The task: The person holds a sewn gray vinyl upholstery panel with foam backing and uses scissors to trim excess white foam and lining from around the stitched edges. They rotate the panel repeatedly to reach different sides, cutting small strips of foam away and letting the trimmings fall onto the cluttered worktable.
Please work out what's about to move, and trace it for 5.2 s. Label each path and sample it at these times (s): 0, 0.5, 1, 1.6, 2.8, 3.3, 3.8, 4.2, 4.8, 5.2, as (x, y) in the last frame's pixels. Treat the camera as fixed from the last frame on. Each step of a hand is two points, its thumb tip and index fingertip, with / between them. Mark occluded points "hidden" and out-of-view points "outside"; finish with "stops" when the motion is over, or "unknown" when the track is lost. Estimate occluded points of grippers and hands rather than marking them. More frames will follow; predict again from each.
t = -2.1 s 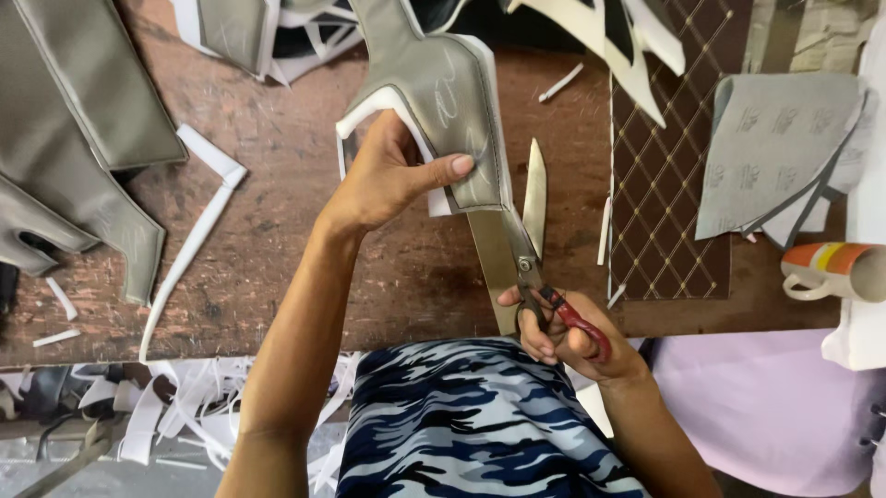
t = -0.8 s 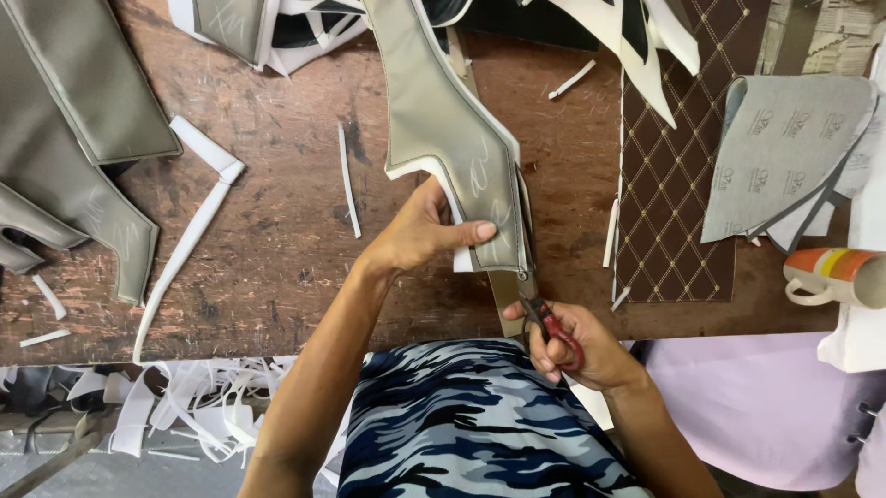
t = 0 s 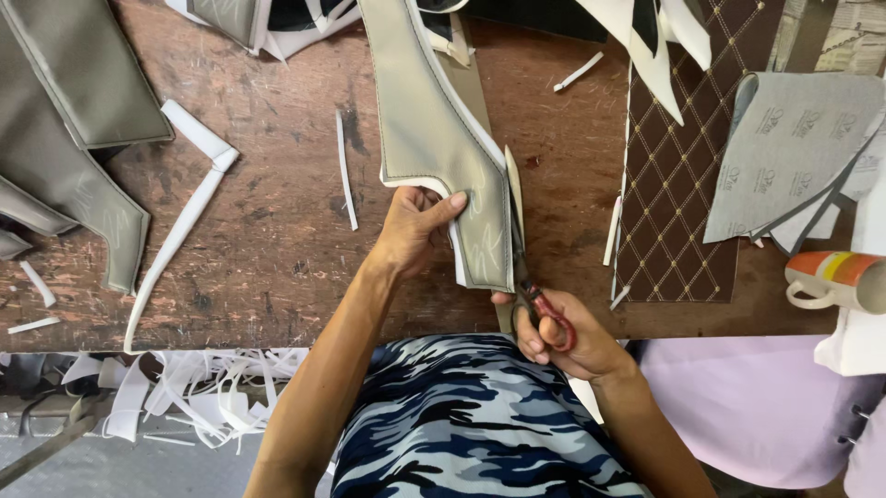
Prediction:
red-handled scissors: (523, 270) (529, 285) (515, 279) (503, 276) (489, 270) (483, 272) (475, 254) (470, 265) (467, 252) (485, 258)
long curved gray vinyl panel: (415, 90) (423, 116) (416, 123) (406, 117) (411, 149) (400, 161) (398, 160) (392, 154) (407, 157) (409, 153)
left hand: (460, 198)/(464, 184) (458, 225)/(462, 206) (448, 243)/(448, 216) (441, 246)/(443, 215) (441, 283)/(452, 251) (440, 298)/(453, 269) (450, 307)/(459, 295) (433, 300)/(439, 277) (398, 152)/(397, 116) (421, 176)/(414, 124)
right hand: (550, 323)/(495, 301) (577, 337)/(517, 322) (563, 326)/(508, 316) (546, 327)/(495, 314) (496, 303)/(484, 304) (492, 307)/(471, 299) (495, 288)/(470, 280) (476, 284)/(458, 288) (473, 291)/(456, 289) (497, 272)/(466, 269)

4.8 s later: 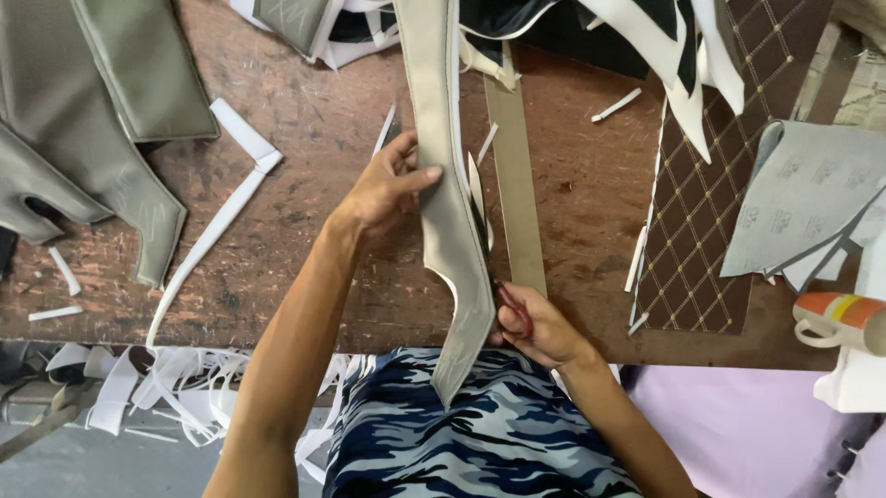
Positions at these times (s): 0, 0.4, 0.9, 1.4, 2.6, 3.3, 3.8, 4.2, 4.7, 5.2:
red-handled scissors: (493, 271) (510, 278) (505, 264) (499, 253) (488, 237) (492, 229) (485, 224) (477, 210) (489, 221) (487, 214)
long curved gray vinyl panel: (443, 173) (448, 171) (455, 168) (461, 175) (458, 151) (468, 161) (461, 161) (455, 135) (466, 138) (464, 140)
long thin white foam strip: hidden hidden (501, 230) (520, 217) (515, 196) (526, 186) (523, 179) stops
left hand: (438, 169)/(436, 132) (459, 195)/(454, 143) (465, 212)/(465, 163) (471, 235)/(474, 193) (465, 97)/(449, 80) (470, 115)/(458, 105) (458, 123)/(456, 111) (455, 32)/(463, 14) (462, 65)/(441, 33) (460, 91)/(440, 65)
right hand: (498, 310)/(477, 305) (524, 294)/(487, 286) (520, 296)/(480, 284) (519, 286)/(474, 273) (500, 264)/(474, 256) (501, 251)/(466, 248) (490, 252)/(460, 249) (495, 254)/(465, 256) (501, 248)/(460, 234) (501, 228)/(461, 226)

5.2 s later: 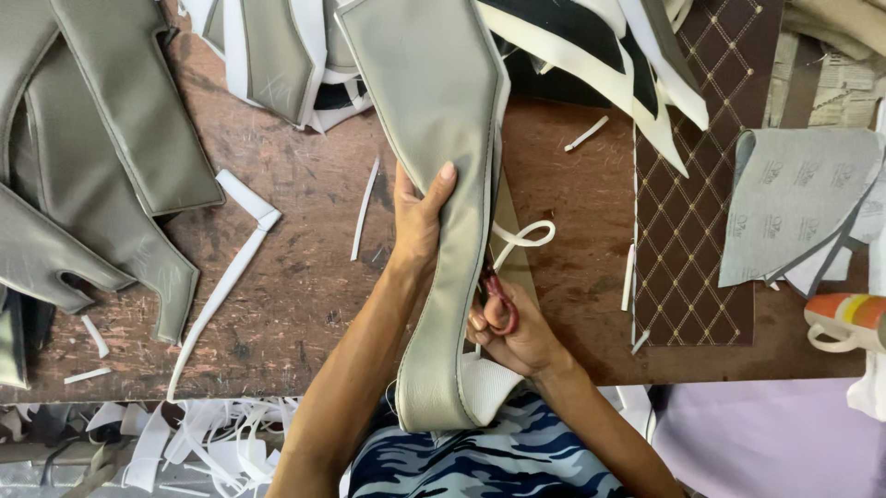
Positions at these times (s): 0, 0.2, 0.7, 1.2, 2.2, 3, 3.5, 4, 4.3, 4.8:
red-handled scissors: (490, 277) (489, 274) (480, 252) (503, 236) (494, 244) (497, 251) (502, 240) (511, 240) (544, 228) (524, 240)
long curved gray vinyl panel: (462, 208) (460, 214) (438, 212) (454, 224) (450, 228) (419, 226) (422, 241) (423, 204) (446, 219) (435, 219)
long thin white foam strip: (523, 238) (523, 240) (522, 241) (534, 246) (529, 247) (526, 250) (529, 249) (535, 244) (546, 241) (544, 242)
left hand: (452, 168)/(433, 142) (451, 177)/(436, 153) (400, 146)/(436, 139) (452, 177)/(426, 135) (450, 189)/(424, 146) (420, 202)/(400, 135) (419, 228)/(416, 165) (412, 179)/(407, 86) (441, 218)/(425, 116) (410, 194)/(417, 126)
right hand: (503, 290)/(467, 289) (498, 288)/(467, 291) (494, 294)/(466, 293) (520, 270)/(469, 241) (509, 283)/(470, 256) (518, 312)/(468, 281) (528, 299)/(469, 268) (537, 301)/(474, 276) (560, 271)/(514, 254) (545, 300)/(499, 279)

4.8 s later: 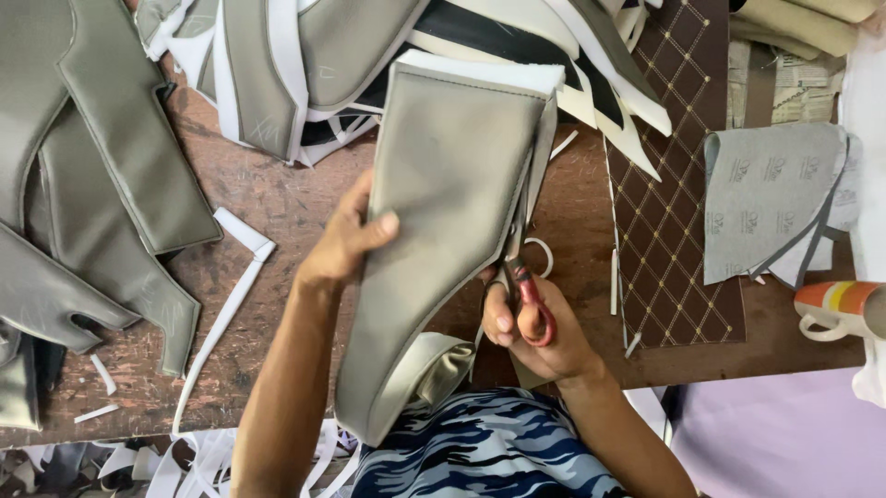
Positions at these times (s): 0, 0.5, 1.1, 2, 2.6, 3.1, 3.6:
red-handled scissors: (515, 256) (503, 267) (514, 271) (541, 285) (533, 275) (536, 278) (553, 305)
long curved gray vinyl panel: (429, 242) (420, 234) (424, 259) (358, 265) (361, 272) (373, 280) (393, 293)
long thin white foam strip: (537, 257) (534, 255) (534, 255) (496, 295) stops
left hand: (403, 221)/(407, 157) (417, 145)/(406, 104) (430, 180)/(424, 137) (395, 217)/(413, 165) (409, 227)/(431, 174) (430, 240)/(454, 187) (444, 269)/(475, 216)
right hand: (539, 313)/(494, 296) (528, 331)/(477, 303) (524, 318)/(482, 289) (576, 364)/(524, 316) (576, 359)/(528, 317) (585, 352)/(529, 315) (584, 348)/(518, 321)

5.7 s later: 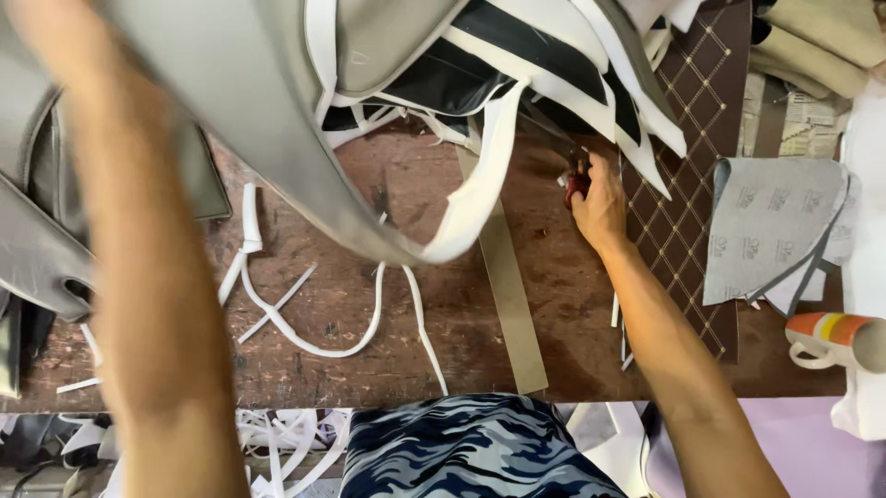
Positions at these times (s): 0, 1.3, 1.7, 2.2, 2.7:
red-handled scissors: (561, 152) (260, 367) (535, 259) (577, 276) (646, 240)
long curved gray vinyl panel: (284, 152) (354, 266) (349, 251) (357, 270) (389, 262)
long thin white foam strip: (346, 351) hidden (330, 242) (395, 255) (395, 255)
left hand: outside (28, 405)/(26, 403) (435, 283)/(429, 269) (506, 241)/(482, 185) (511, 254)/(526, 246)
right hand: (565, 181)/(587, 131) (298, 434)/(275, 380) (520, 305)/(514, 274) (558, 319)/(570, 294) (610, 267)/(619, 237)

